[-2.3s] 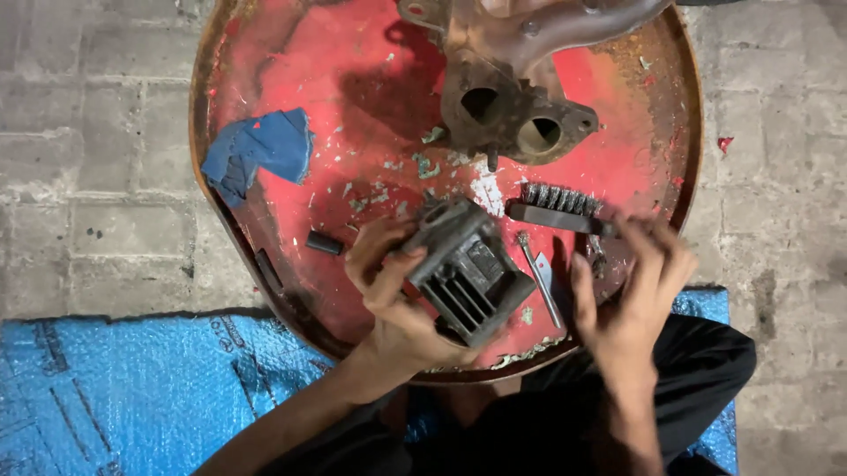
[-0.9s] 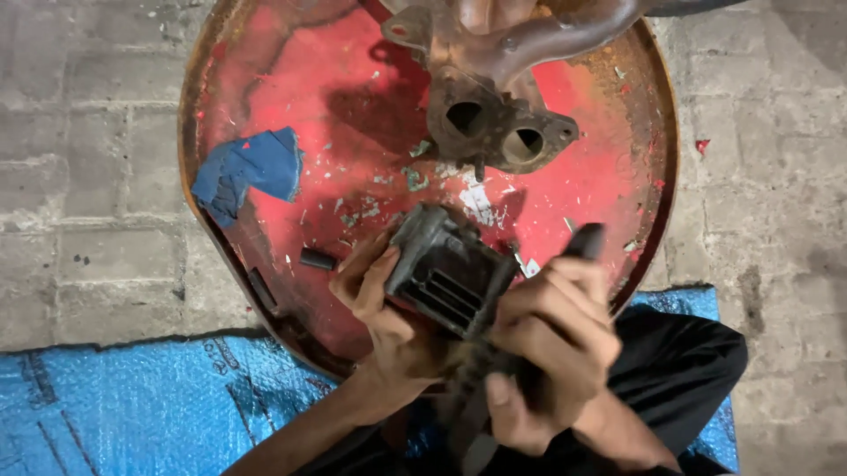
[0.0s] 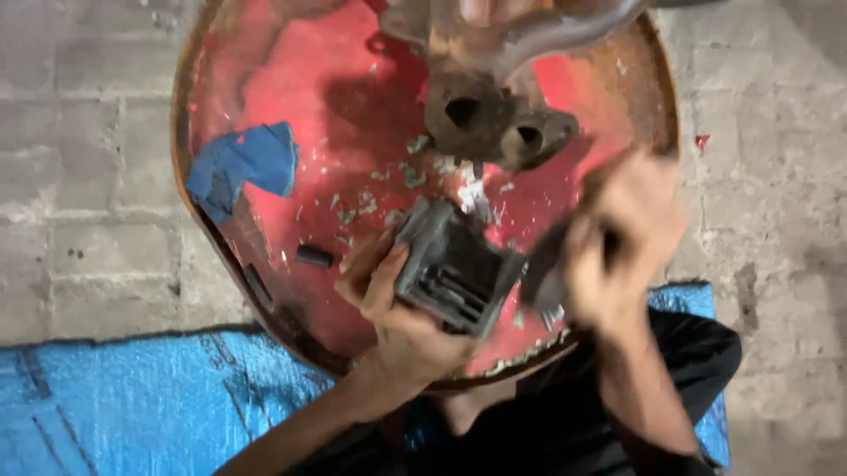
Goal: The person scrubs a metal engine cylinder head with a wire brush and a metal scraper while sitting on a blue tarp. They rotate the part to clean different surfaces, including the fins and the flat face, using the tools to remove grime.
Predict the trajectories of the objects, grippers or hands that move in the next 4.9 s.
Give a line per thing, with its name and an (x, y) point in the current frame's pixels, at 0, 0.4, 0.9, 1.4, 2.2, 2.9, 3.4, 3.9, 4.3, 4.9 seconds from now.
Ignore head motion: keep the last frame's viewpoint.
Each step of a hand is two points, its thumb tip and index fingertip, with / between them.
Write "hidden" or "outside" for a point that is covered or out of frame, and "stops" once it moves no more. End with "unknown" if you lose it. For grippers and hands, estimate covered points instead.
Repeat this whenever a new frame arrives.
grey finned engine cylinder head: (455, 271) (453, 280) (467, 284) (471, 275) (476, 285) stops
dark-handled wire brush: (569, 251) (550, 299) (545, 325) (550, 329) (565, 319) (554, 334) (557, 331) (567, 320) (603, 300) (558, 340)
left hand: (488, 283)/(396, 253) (490, 303)/(396, 263) (504, 315)/(423, 275) (508, 317)/(437, 271) (501, 312)/(440, 276) (504, 309)/(446, 283) (507, 315)/(444, 284) (507, 315)/(444, 283) (505, 296)/(435, 281) (504, 316)/(442, 291)
right hand: (552, 247)/(564, 244) (541, 284)/(546, 272) (534, 306)/(538, 294) (531, 324)/(542, 315) (541, 314)/(548, 300) (540, 318)/(551, 312) (550, 313)/(555, 311) (560, 305)/(565, 298) (593, 271)/(600, 262) (546, 323)/(556, 318)

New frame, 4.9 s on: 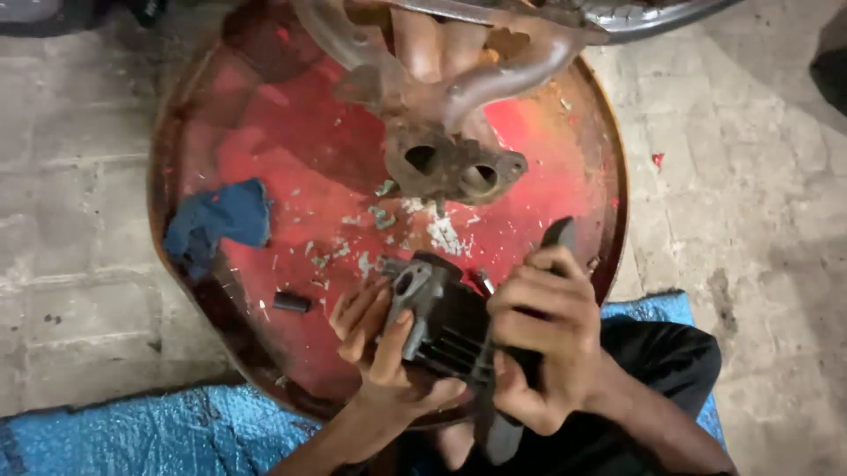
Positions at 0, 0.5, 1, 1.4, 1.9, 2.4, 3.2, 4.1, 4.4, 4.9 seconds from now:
grey finned engine cylinder head: (443, 317) (447, 324) (444, 316) (437, 316) (444, 314) (438, 317) (442, 317) (400, 301) (398, 302) (378, 291)
dark-handled wire brush: (519, 357) (531, 360) (530, 338) (597, 250) (545, 279) (541, 299) (540, 322) (557, 262) (556, 269) (562, 278)
left hand: (473, 340)/(407, 320) (481, 390)/(405, 318) (480, 364)/(400, 312) (473, 323)/(393, 313) (488, 358)/(399, 313) (484, 370)/(398, 314) (477, 336)/(392, 313) (460, 323)/(342, 285) (455, 317)/(345, 284) (429, 318)/(319, 268)
right hand: (507, 342)/(515, 336) (525, 325)/(531, 327) (523, 315)/(528, 318) (610, 214)/(608, 217) (544, 270)/(555, 283) (540, 296)/(539, 298) (526, 315)/(533, 308) (592, 215)/(588, 227) (591, 227)/(591, 236) (606, 246)/(587, 243)

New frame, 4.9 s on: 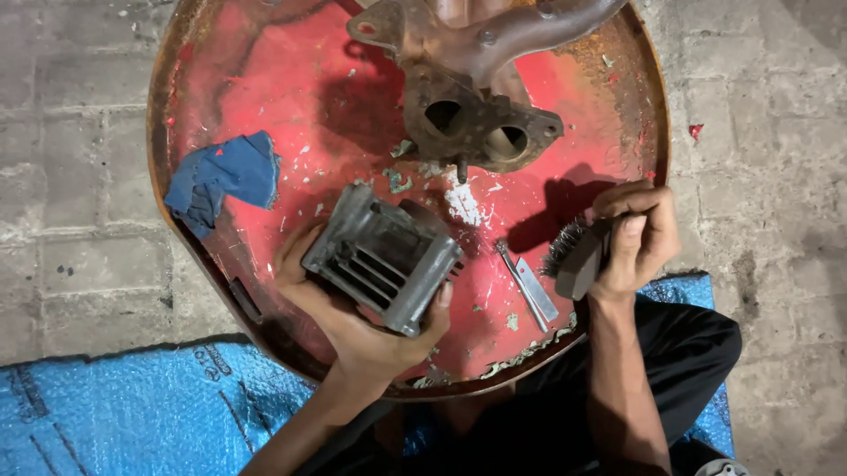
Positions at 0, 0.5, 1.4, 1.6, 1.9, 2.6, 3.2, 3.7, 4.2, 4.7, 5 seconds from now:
grey finned engine cylinder head: (384, 259) (383, 261) (387, 255) (382, 259) (382, 257) (384, 257) (373, 261) (376, 257) (378, 259) (390, 272) (422, 297)
dark-handled wire brush: (584, 251) (573, 252) (485, 269) (467, 316) (558, 201) (513, 225) (470, 293) (566, 174) (549, 192) (540, 191) (540, 202)
left hand: (437, 289)/(320, 233) (439, 292)/(316, 225) (441, 284)/(298, 268) (433, 283)/(315, 254) (440, 281)/(321, 242) (443, 290)/(313, 247) (341, 274)/(338, 225) (435, 290)/(307, 242) (450, 299)/(309, 240) (398, 366)/(408, 182) (412, 335)/(453, 243)
right hand: (637, 218)/(614, 214) (597, 219)/(592, 220) (481, 257)/(489, 246) (459, 283)/(468, 282) (577, 155)/(599, 167) (493, 212)/(500, 216) (471, 250)/(483, 249) (595, 136)/(610, 137) (564, 151)/(572, 144) (549, 152)/(562, 144) (553, 160)/(564, 149)

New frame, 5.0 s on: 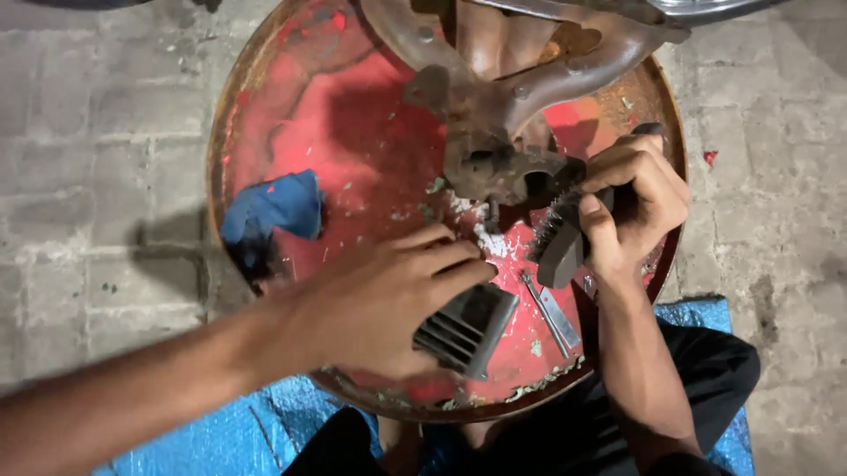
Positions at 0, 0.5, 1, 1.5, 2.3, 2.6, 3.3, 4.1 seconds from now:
dark-handled wire brush: (566, 235) (583, 271) (536, 363) (540, 352) (534, 367) (546, 341) (542, 369) (617, 228)
left hand: (445, 352)/(487, 269) (467, 357)/(495, 275) (455, 357)/(494, 278) (443, 338)/(490, 281) (478, 389)/(492, 284) (458, 365)/(493, 280) (466, 381)/(494, 290) (472, 377)/(500, 284)
right hand: (580, 198)/(590, 188) (583, 233)/(604, 237) (529, 334)/(536, 339) (534, 314)/(545, 329) (524, 343)/(535, 363) (526, 341)/(544, 348) (534, 346)/(549, 359) (642, 195)/(648, 200)

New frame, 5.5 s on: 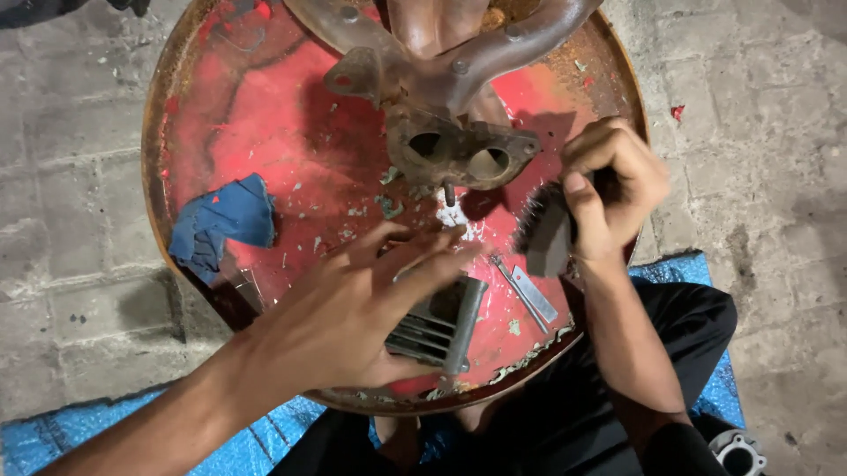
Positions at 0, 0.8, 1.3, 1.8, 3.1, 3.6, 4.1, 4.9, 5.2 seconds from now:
grey finned engine cylinder head: (434, 321) (444, 319) (450, 319) (450, 313) (459, 314) stops
dark-handled wire brush: (553, 222) (543, 260) (541, 243) (540, 248) (545, 303) (532, 361) (575, 209) (557, 210) (560, 214)
left hand: (427, 373)/(476, 264) (442, 367)/(463, 269) (453, 370)/(462, 270) (451, 357)/(466, 269) (452, 350)/(472, 263) (441, 350)/(470, 273) (464, 362)/(484, 265) (447, 382)/(474, 263) (448, 377)/(469, 261)
right hand: (564, 186)/(575, 185) (533, 226)/(560, 235) (540, 224)/(559, 234) (536, 228)/(551, 245) (538, 274)/(558, 285) (521, 321)/(536, 337) (589, 181)/(603, 195) (586, 174)/(590, 190) (589, 173)/(589, 189)

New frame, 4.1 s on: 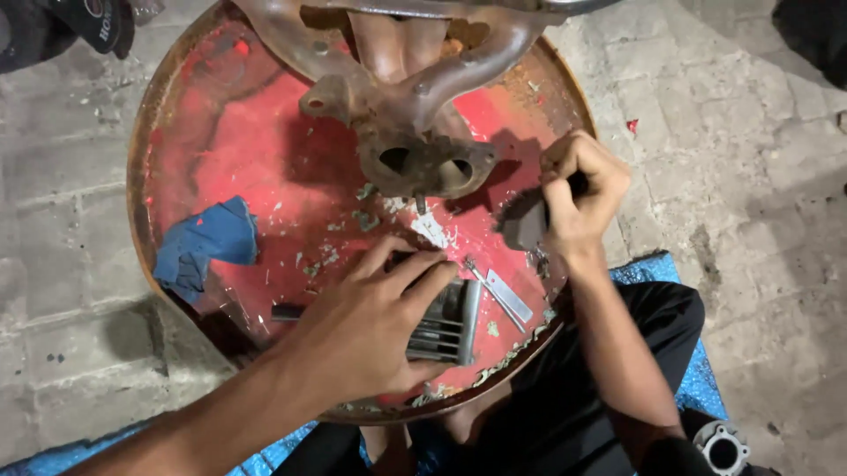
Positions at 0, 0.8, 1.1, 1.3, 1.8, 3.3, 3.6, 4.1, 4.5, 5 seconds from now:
grey finned engine cylinder head: (438, 320) (437, 322) (436, 320) (434, 318) (436, 320) (441, 325) (442, 330) (440, 321) (423, 337) (453, 337)
dark-handled wire brush: (537, 212) (523, 215) (527, 218) (524, 246) (477, 263) (485, 283) (480, 267) (480, 284) (472, 355) (508, 217)
left hand: (444, 362)/(456, 266) (428, 380)/(445, 264) (428, 376)/(441, 263) (422, 363)/(439, 264) (422, 360)/(441, 269) (428, 374)/(440, 287) (421, 384)/(444, 284) (427, 375)/(441, 278) (426, 385)/(443, 285) (435, 381)/(448, 291)
right hand: (548, 185)/(561, 197) (547, 180)/(552, 194) (548, 178)/(552, 194) (525, 209)/(540, 212) (469, 275)/(479, 279) (461, 292)/(466, 299) (460, 266)/(466, 284) (457, 293)/(463, 298) (446, 331)/(453, 332) (528, 181)/(528, 188)

